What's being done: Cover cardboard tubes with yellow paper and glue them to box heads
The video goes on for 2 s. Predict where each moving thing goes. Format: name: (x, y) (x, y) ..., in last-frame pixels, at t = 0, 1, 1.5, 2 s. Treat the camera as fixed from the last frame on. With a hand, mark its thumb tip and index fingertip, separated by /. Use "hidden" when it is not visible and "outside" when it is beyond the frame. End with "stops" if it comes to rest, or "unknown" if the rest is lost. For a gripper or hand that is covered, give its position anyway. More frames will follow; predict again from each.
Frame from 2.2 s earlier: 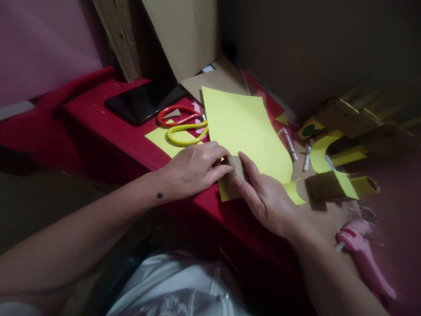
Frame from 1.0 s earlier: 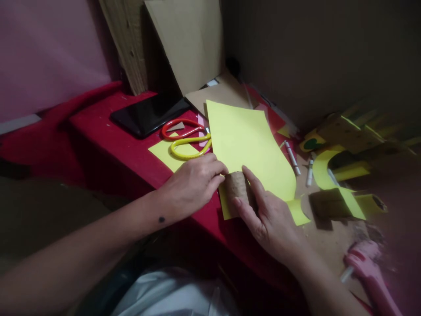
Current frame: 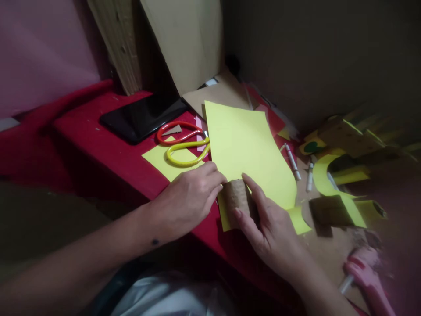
left hand: (220, 183)/(228, 189) (205, 189)/(227, 191) (201, 200)/(224, 184) (282, 154)/(273, 157)
right hand: (239, 206)/(243, 177) (238, 208)/(242, 174) (235, 214)/(244, 171) (227, 209)/(232, 177)

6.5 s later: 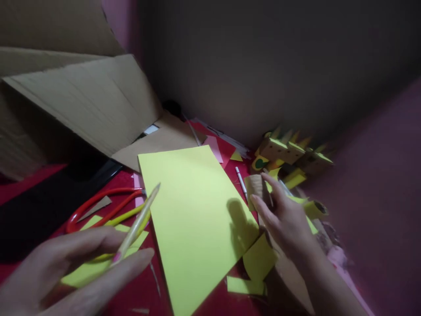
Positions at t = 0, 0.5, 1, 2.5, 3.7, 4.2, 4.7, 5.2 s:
short brown cardboard tube: (257, 190) (253, 185) (257, 181) (257, 190) stops
large yellow paper sheet: (194, 215) (194, 215) (194, 215) (168, 192) (198, 246) (184, 252) (175, 255) (192, 261)
wooden pencil: hidden (232, 210) hidden (237, 169) stops
right hand: (255, 196)/(260, 178) (253, 189)/(258, 189) (265, 193)/(256, 187) (218, 253)/(220, 248) (263, 301)/(249, 288) (264, 278)/(250, 276) (257, 287)/(244, 279) (262, 289)/(241, 282)

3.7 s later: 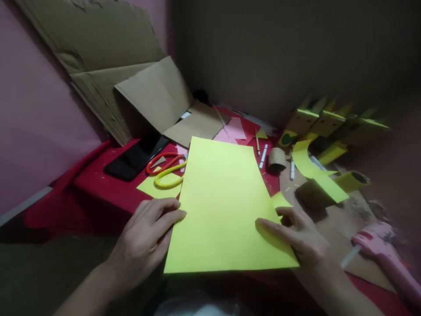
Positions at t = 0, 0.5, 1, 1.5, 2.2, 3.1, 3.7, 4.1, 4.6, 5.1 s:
large yellow paper sheet: (224, 207) (213, 209) (206, 211) (219, 217) (219, 219) (201, 203) (210, 184) (218, 183) (212, 186) (213, 187)
left hand: (168, 222)/(185, 217) (162, 232)/(180, 221) (151, 238)/(172, 222) (153, 228)/(171, 225) (150, 231)/(169, 226) unknown
right hand: (272, 232)/(261, 224) (274, 219)/(262, 216) (267, 221)/(257, 217) (270, 221)/(254, 218) (267, 219)/(255, 217) (269, 212)/(258, 213) (258, 207)/(274, 220) (260, 207)/(271, 224) (261, 209)/(271, 218) (263, 211)/(274, 222)

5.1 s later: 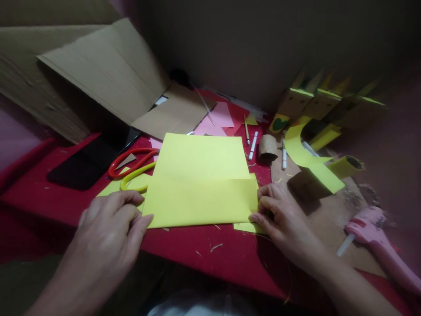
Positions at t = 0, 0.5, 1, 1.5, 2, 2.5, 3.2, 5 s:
large yellow paper sheet: (201, 182) (201, 182) (200, 181) (199, 180) (199, 181) (205, 177) (205, 180) (200, 171)
left hand: (147, 215)/(144, 226) (147, 214)/(143, 224) (148, 217)/(154, 204) (220, 276)/(218, 230) (215, 270)/(214, 226) (203, 267)/(201, 224) (213, 288)/(212, 225) (152, 211)/(143, 191)
right hand: (253, 209)/(265, 222) (253, 213)/(265, 224) (257, 212)/(247, 186) (233, 241)/(217, 209) (199, 289)/(213, 213) (199, 290)/(217, 218) outside/(208, 224) (264, 191)/(263, 186)

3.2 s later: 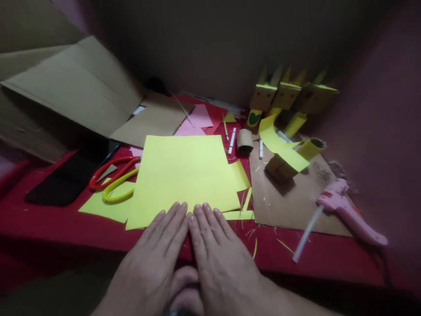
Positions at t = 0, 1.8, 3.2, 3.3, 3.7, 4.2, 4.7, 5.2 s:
large yellow paper sheet: (184, 178) (174, 169) (191, 147) (198, 157) (235, 156) (209, 137) (202, 136) (171, 136)
left hand: (199, 274)/(193, 217) (132, 213)/(124, 197) (194, 198)/(179, 167) (203, 203)/(188, 179) (141, 179)/(188, 167) (206, 164)/(189, 134) (213, 178)/(207, 168) (192, 190)/(181, 216)
right hand: (164, 305)/(191, 219) (230, 178)/(233, 174) (239, 173)/(217, 151) (244, 165)/(225, 146) (282, 127)/(275, 117) (242, 162)/(239, 146) (224, 158)/(224, 146) (270, 120)/(275, 117)

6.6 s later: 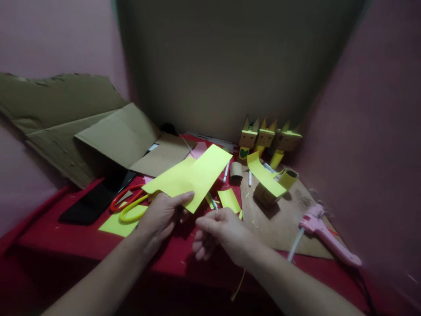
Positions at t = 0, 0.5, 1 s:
large yellow paper sheet: (191, 178) (191, 184) (192, 193)
left hand: (200, 194)/(196, 199) (207, 204)/(208, 204) (200, 225)/(194, 227)
right hand: (195, 211)/(200, 231) (206, 192)/(212, 195) (231, 168)/(228, 164)

